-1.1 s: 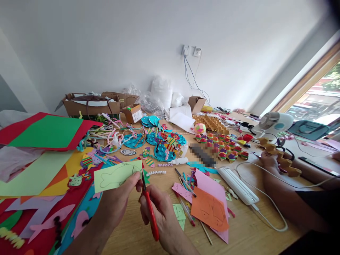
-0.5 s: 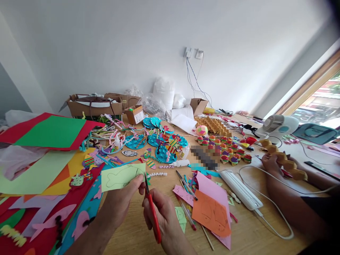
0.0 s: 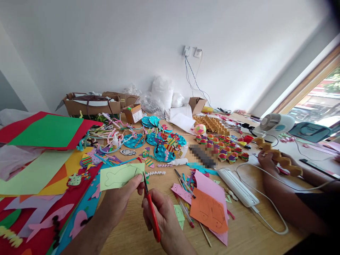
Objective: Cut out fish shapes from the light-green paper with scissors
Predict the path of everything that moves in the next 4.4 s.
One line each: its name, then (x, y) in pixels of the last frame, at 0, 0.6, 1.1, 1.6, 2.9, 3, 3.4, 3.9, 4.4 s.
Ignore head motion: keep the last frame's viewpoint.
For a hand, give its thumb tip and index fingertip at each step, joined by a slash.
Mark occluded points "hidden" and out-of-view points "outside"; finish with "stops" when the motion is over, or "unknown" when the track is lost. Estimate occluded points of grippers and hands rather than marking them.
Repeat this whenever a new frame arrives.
light-green paper with fish drawing: (122, 176) (124, 177) (125, 177) (127, 177) (131, 177) stops
red-handled scissors: (150, 204) (153, 207) (154, 207) (155, 209) (157, 213) stops
left hand: (140, 175)/(140, 188) (143, 177)/(141, 191) (144, 178)/(142, 193) (146, 180)/(144, 193) (146, 181)/(146, 191) (146, 181)/(145, 194) (147, 183)/(145, 196) (146, 184)/(144, 197) (146, 185)/(142, 199)
right hand: (141, 194)/(146, 211) (146, 197)/(145, 213) (147, 199)/(146, 214) (149, 201)/(149, 218) (148, 203)/(152, 224) (149, 204)/(152, 223) (150, 205)/(153, 226) (149, 208)/(153, 227) (147, 208)/(153, 227)

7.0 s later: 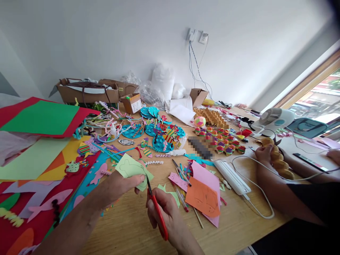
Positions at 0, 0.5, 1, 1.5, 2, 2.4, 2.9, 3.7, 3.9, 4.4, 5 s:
light-green paper with fish drawing: (132, 169) (132, 169) (132, 168) (133, 170) (133, 169) (133, 170) (134, 170) (135, 170) (136, 170) (139, 172) (140, 172)
left hand: (143, 175)/(140, 186) (144, 175)/(140, 188) (142, 172)/(139, 186) (142, 174)/(141, 183) (141, 174)/(140, 182) (142, 174)/(140, 183) (142, 174)/(141, 178) (145, 172)/(145, 170) (148, 173)/(147, 174) (148, 172)/(146, 179) (149, 172)/(146, 180)
right hand: (144, 197)/(150, 212) (145, 199)/(151, 212) (145, 200)/(152, 213) (145, 200)/(153, 213) (145, 200)/(152, 213) (146, 198)/(154, 214) (146, 198)/(153, 214) (145, 197)/(153, 214) (149, 193)/(149, 210) (151, 193)/(147, 208) (152, 193)/(149, 208)

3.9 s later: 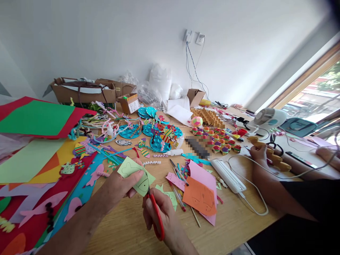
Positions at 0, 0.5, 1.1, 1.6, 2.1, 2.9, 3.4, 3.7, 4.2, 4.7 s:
light-green paper with fish drawing: (133, 171) (136, 172) (137, 173) (137, 173) (137, 173) (136, 175) (136, 175) (135, 176) stops
left hand: (145, 173)/(144, 175) (145, 172)/(143, 179) (146, 172)/(143, 181) (147, 173)/(144, 180) (148, 175)/(145, 180) (148, 177)/(145, 182) (149, 180)/(147, 181) (145, 179)/(144, 183) (144, 183)/(143, 182) (145, 183)/(143, 183)
right hand: (146, 194)/(146, 210) (147, 194)/(144, 209) (149, 193)/(146, 208) (148, 194)/(143, 209) (148, 194)/(144, 210) (149, 196)/(146, 214) (149, 198)/(148, 214) (149, 200)/(150, 216) (146, 202)/(150, 220) (146, 202)/(150, 220)

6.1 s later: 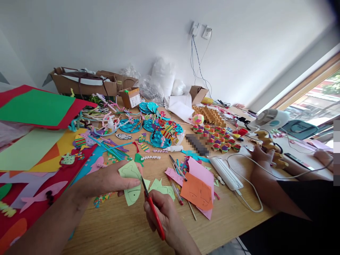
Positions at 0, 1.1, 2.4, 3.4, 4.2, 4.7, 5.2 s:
light-green paper with fish drawing: (132, 176) (146, 159) (135, 148) (139, 152) (141, 154) (143, 156) (145, 159)
red-handled scissors: (151, 204) (169, 162) (140, 194) (146, 192) (147, 192) (149, 193) (150, 195)
left hand: (140, 183)/(136, 182) (142, 164)/(143, 163) (135, 152)/(136, 153) (143, 155)/(147, 145) (144, 159)/(149, 150) (144, 161)/(151, 155) (144, 159)/(139, 173)
right hand: (140, 201)/(150, 216) (152, 161)/(158, 157) (133, 185)/(131, 203) (139, 181)/(136, 198) (141, 181)/(141, 199) (143, 183)/(143, 200) (141, 184)/(144, 203)

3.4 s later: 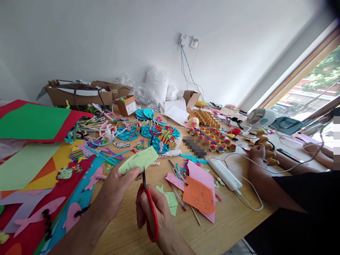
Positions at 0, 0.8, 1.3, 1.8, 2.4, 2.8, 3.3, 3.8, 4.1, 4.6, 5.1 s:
light-green paper with fish drawing: (139, 160) (141, 162) (143, 164) (145, 167) (148, 165) (148, 167) (149, 169) (151, 171) (151, 172) (151, 173) (151, 175)
red-handled scissors: (148, 200) (150, 200) (152, 201) (153, 203) (153, 203) (152, 204) stops
left hand: (143, 163)/(146, 153) (144, 167)/(149, 158) (144, 168)/(151, 162) (144, 167)/(140, 182) (145, 168)/(153, 163) (145, 171)/(152, 168) (145, 173)/(153, 170) (146, 174)/(154, 169) (146, 175)/(155, 171) (145, 171)/(144, 180) (146, 172)/(142, 180)
right hand: (141, 190)/(139, 208) (143, 190)/(143, 209) (145, 191)/(145, 210) (143, 192)/(147, 213) (146, 193)/(146, 211) (143, 197)/(146, 215) (145, 197)/(147, 216) (142, 197)/(148, 217) (140, 199)/(148, 217) stops

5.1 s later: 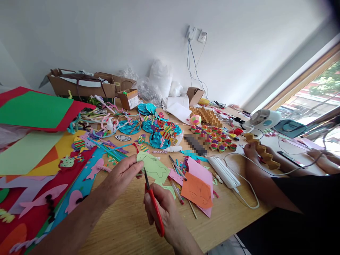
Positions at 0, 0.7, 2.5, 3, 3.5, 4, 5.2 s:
light-green paper with fish drawing: (153, 167) (150, 160) hidden hidden (143, 164) (143, 167) (143, 167)
left hand: (148, 164)/(144, 172) (148, 164)/(149, 164) unknown
right hand: (140, 190)/(148, 207) (152, 186)/(149, 203) (152, 187)/(148, 205) stops

